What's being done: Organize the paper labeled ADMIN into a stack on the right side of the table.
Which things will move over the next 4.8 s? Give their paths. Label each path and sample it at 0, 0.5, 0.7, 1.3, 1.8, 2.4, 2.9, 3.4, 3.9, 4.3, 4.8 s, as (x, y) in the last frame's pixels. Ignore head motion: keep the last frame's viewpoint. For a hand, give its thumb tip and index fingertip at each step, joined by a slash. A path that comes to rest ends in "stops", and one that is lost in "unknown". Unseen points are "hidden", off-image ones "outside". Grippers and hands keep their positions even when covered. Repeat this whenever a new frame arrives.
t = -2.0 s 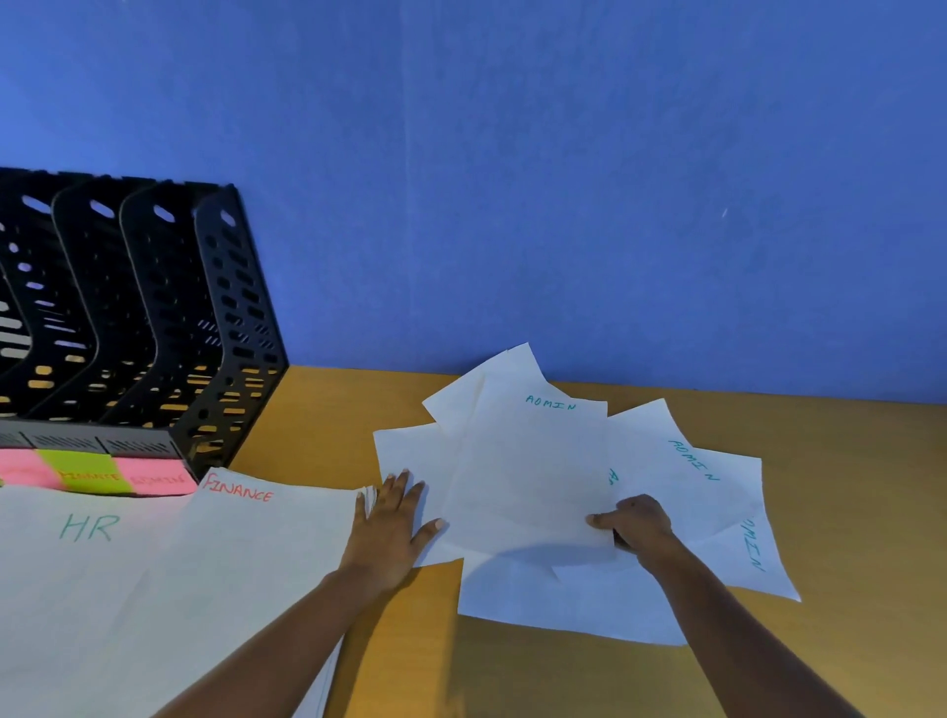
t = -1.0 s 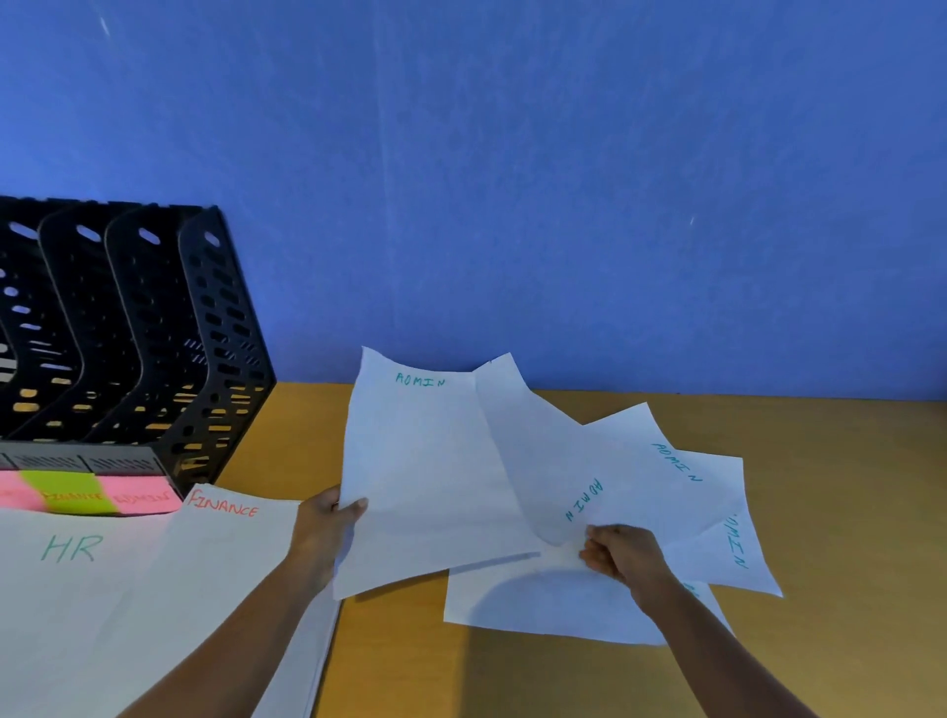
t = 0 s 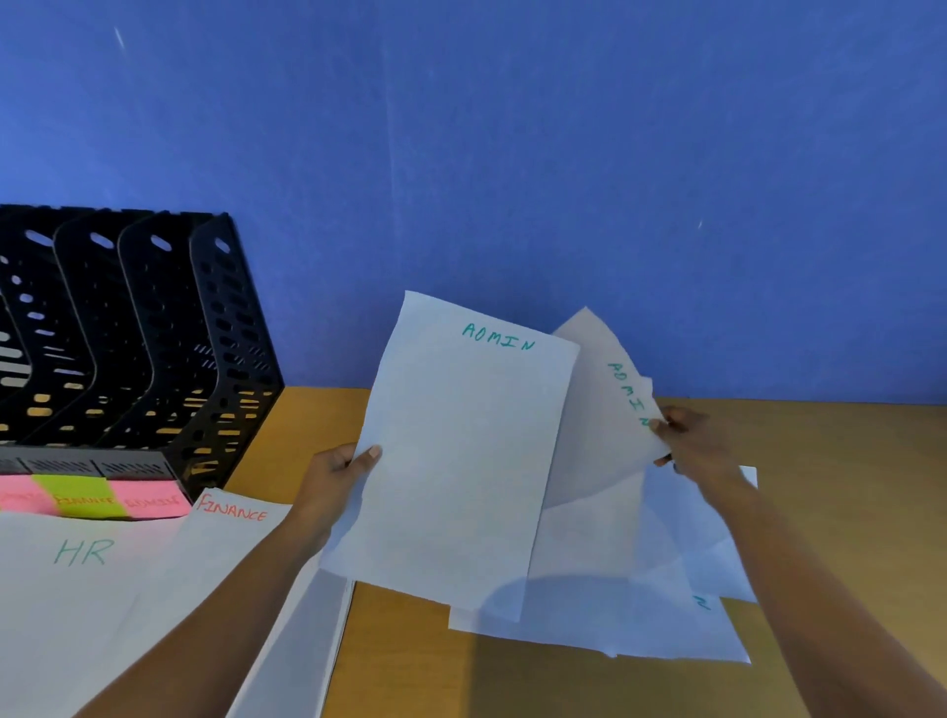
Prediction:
stack of white ADMIN papers: (456, 456) (505, 432) (510, 433) (454, 473) (392, 482) (404, 492) (381, 512) (434, 505) (428, 505) (418, 509) (429, 518)
white ADMIN sheet: (599, 415) (601, 475) (617, 471) hidden hidden hidden hidden hidden hidden hidden hidden
white ADMIN sheet: (589, 540) (589, 540) (589, 540) (571, 579) (549, 559) (584, 452) (484, 459) hidden hidden hidden hidden
white ADMIN sheet: (673, 511) (673, 511) (673, 511) (673, 511) (673, 511) (673, 511) (673, 511) (673, 511) (618, 495) (601, 493) (522, 446)
left hand: (379, 445)/(388, 462) (418, 395)/(414, 379) (430, 396)/(433, 415) (389, 459)/(389, 448) (329, 474)/(313, 464) (339, 490)/(334, 488) (369, 491)/(372, 497) (371, 506)/(370, 492) (369, 510)/(366, 497) (359, 512)/(354, 498) (375, 517)/(371, 502)
right hand: (656, 422)/(647, 421) (635, 413)/(625, 419) (630, 406)/(617, 406) (586, 509)/(603, 508) (581, 535)/(601, 537) (650, 439)/(653, 439) (565, 445)/(559, 440) (516, 511)/(537, 479) (525, 544)/(542, 491) (551, 535)/(547, 494) (523, 494)/(501, 471)

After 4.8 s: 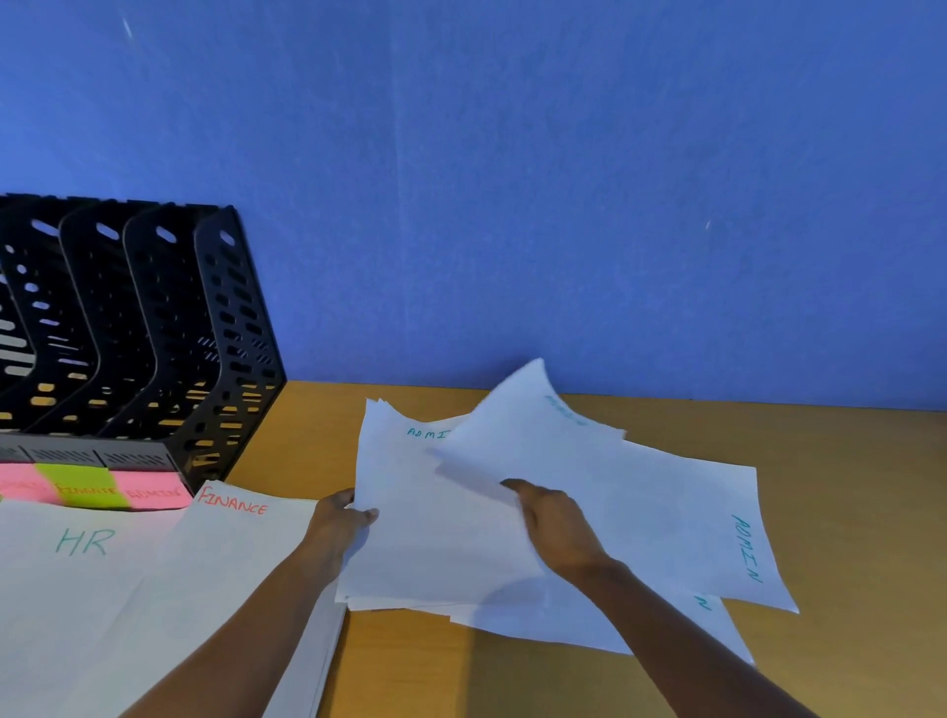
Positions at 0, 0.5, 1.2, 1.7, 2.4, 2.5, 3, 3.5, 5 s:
stack of white ADMIN papers: (429, 515) (445, 503) (420, 490) (441, 501) (426, 517) (427, 516) (428, 518) (447, 508) (451, 505)
white ADMIN sheet: (525, 444) (458, 491) hidden hidden hidden hidden hidden hidden hidden
white ADMIN sheet: (673, 518) (673, 518) (657, 511) (607, 478) (466, 474) (475, 476) (488, 473) (470, 483) hidden
white ADMIN sheet: (577, 611) (577, 611) (577, 611) (577, 611) (577, 611) (577, 611) (577, 611) (577, 611) (582, 586)
left hand: (375, 514)/(372, 498) (385, 500)/(381, 491) (347, 507)/(345, 488) (369, 513)/(371, 496) (368, 511)/(352, 498) (367, 514)/(365, 499) (366, 509)/(365, 499) (364, 504)/(367, 501) (382, 510)/(379, 486)
right hand: (524, 493)/(503, 470) (449, 563)/(443, 545) (549, 528)/(560, 490) (540, 479)/(526, 458) (506, 527)/(486, 539) (526, 534)/(504, 545) (579, 524)/(556, 510) (537, 538)/(540, 513) (597, 528)/(617, 491)

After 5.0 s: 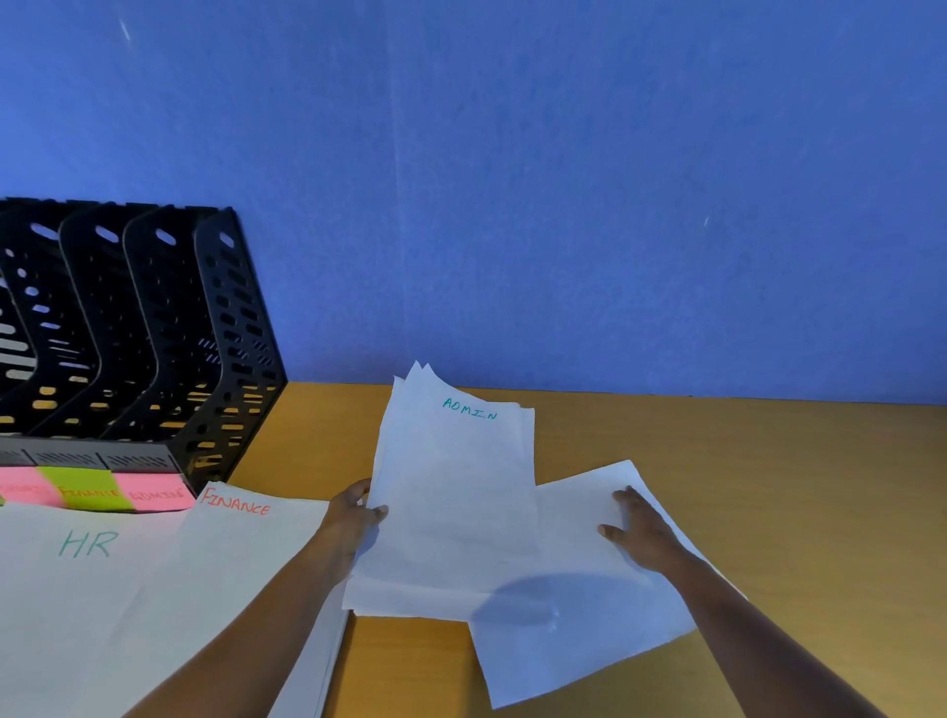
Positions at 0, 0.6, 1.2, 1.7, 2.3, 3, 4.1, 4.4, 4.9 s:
stack of white ADMIN papers: (453, 503) (458, 498) (474, 501) (495, 500) (486, 507) (495, 483) (488, 392) (455, 356) (488, 394)
white ADMIN sheet: (584, 580) (593, 577) (602, 570) (609, 510) hidden hidden hidden hidden hidden
left hand: (384, 509)/(381, 485) (388, 504)/(385, 483) (400, 496)/(403, 473) (410, 482)/(393, 494) (422, 483)/(417, 454) (439, 459)/(436, 430) (426, 414)/(422, 398) (419, 402)/(411, 390) (374, 395)/(370, 374)
right hand: (598, 525)/(618, 488) (631, 556)/(691, 510) (629, 491)/(624, 494) (602, 431)/(580, 431) (614, 373)/(595, 381) (539, 435)/(546, 419) (537, 444)/(576, 417) (538, 447)/(530, 440) (572, 444)/(576, 432)

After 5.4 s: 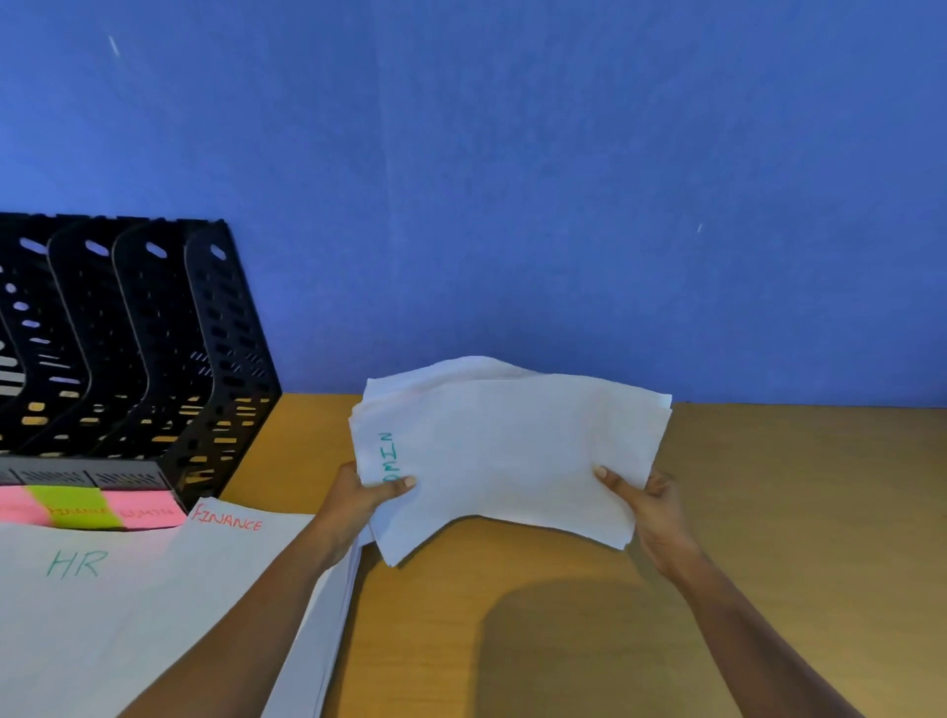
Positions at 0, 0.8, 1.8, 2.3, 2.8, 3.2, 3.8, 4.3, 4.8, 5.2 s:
stack of white ADMIN papers: (506, 452) (512, 481) (514, 460) (509, 461) (520, 460) (511, 400) (466, 604) (466, 659) stops
left hand: (412, 482)/(410, 461) (429, 498)/(412, 472) (416, 458)/(413, 448) (410, 436)/(414, 442) (429, 409)/(432, 390) (413, 425)/(421, 406) (384, 595)/(378, 573) (369, 637)/(362, 578) (397, 683)/(395, 599) (368, 687)/(369, 605)
right hand: (594, 468)/(593, 467) (587, 498)/(585, 475) (591, 461)/(594, 456) (608, 408)/(643, 366) (566, 404)/(565, 395) (580, 395)/(581, 386) (547, 580)/(545, 575) (541, 646)/(553, 628) (483, 670)/(511, 611) (489, 664)/(527, 607)

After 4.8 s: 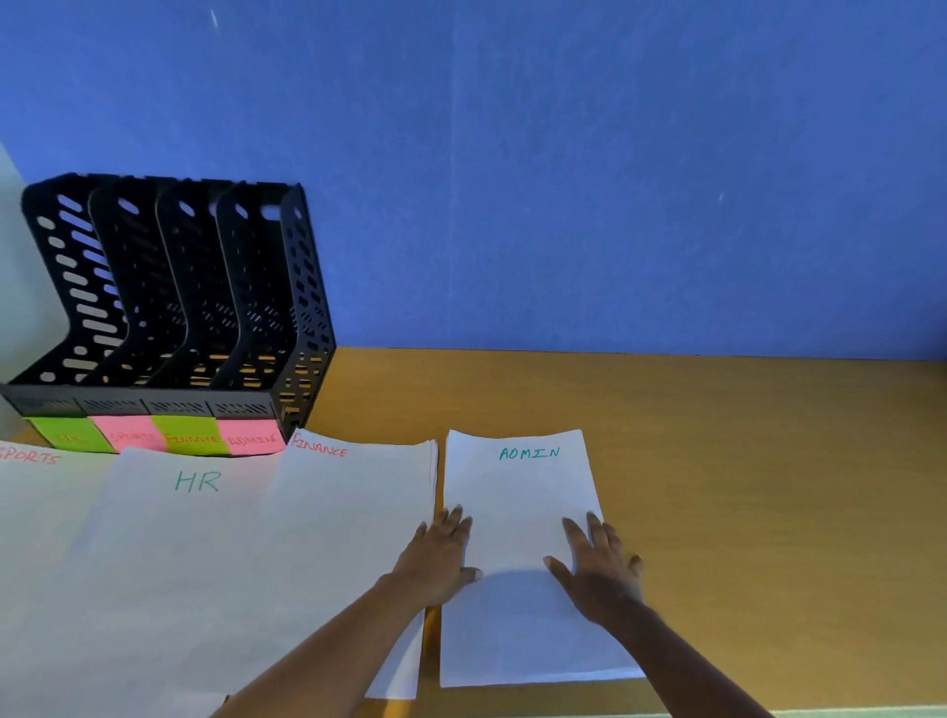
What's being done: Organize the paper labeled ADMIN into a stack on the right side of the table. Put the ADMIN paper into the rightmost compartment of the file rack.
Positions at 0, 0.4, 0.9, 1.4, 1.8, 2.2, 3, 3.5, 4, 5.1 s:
stack of white ADMIN papers: (528, 548) (531, 548) (535, 551) (531, 491) (438, 379) (300, 289) (212, 259) (234, 281) (247, 305) (225, 311)
stack of white FINANCE papers: (343, 551) (343, 551) (343, 551) (343, 551) (343, 551) (343, 551) (343, 551) (343, 551) (343, 551) (358, 536)
left hand: (479, 563)/(467, 506) (460, 563)/(449, 509) (455, 578)/(443, 521) (449, 522)/(438, 499) (359, 405)/(362, 399) (206, 367)/(212, 359) (202, 384)/(199, 356) (203, 383)/(196, 352) (201, 382)/(197, 353) (247, 499)/(252, 460)
right hand: (548, 552)/(564, 512) (552, 547)/(577, 509) (553, 554)/(598, 525) (578, 454)/(583, 450) (494, 344)/(500, 339) (352, 271)/(363, 270) (261, 254)/(267, 257) (250, 321)/(258, 315) (264, 314)/(285, 314) (373, 519)/(439, 502)

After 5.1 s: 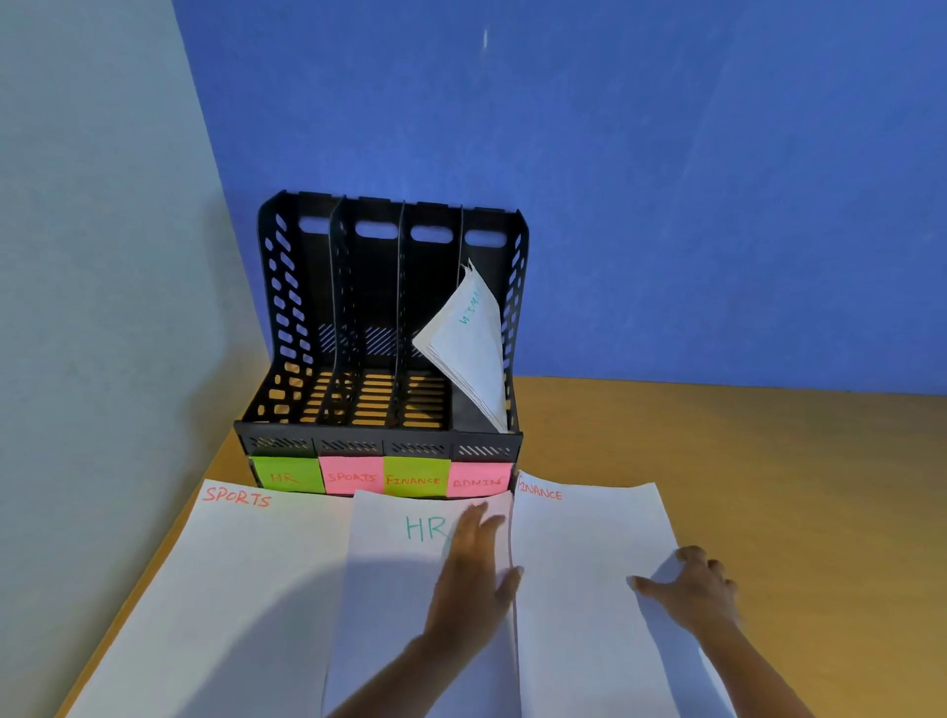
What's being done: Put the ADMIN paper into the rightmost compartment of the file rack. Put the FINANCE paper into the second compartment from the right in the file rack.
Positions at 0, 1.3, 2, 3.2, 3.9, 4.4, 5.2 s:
stack of white ADMIN papers: (473, 348) (473, 348) hidden (469, 332) (480, 334) (481, 332) (484, 324)
stack of white FINANCE papers: (607, 592) (614, 537) (515, 411) (306, 293) (379, 256) (358, 236) (424, 251)
left hand: (518, 556)/(503, 510) (526, 521)/(535, 483) (542, 392)/(519, 358) (222, 259)/(238, 240) (330, 205)/(334, 177) (316, 190)/(333, 164) (414, 210)/(441, 203)
right hand: (626, 575)/(681, 555) (670, 495)/(672, 484) (575, 400)/(569, 410) (441, 393)/(481, 345) (489, 366)/(501, 344) stops

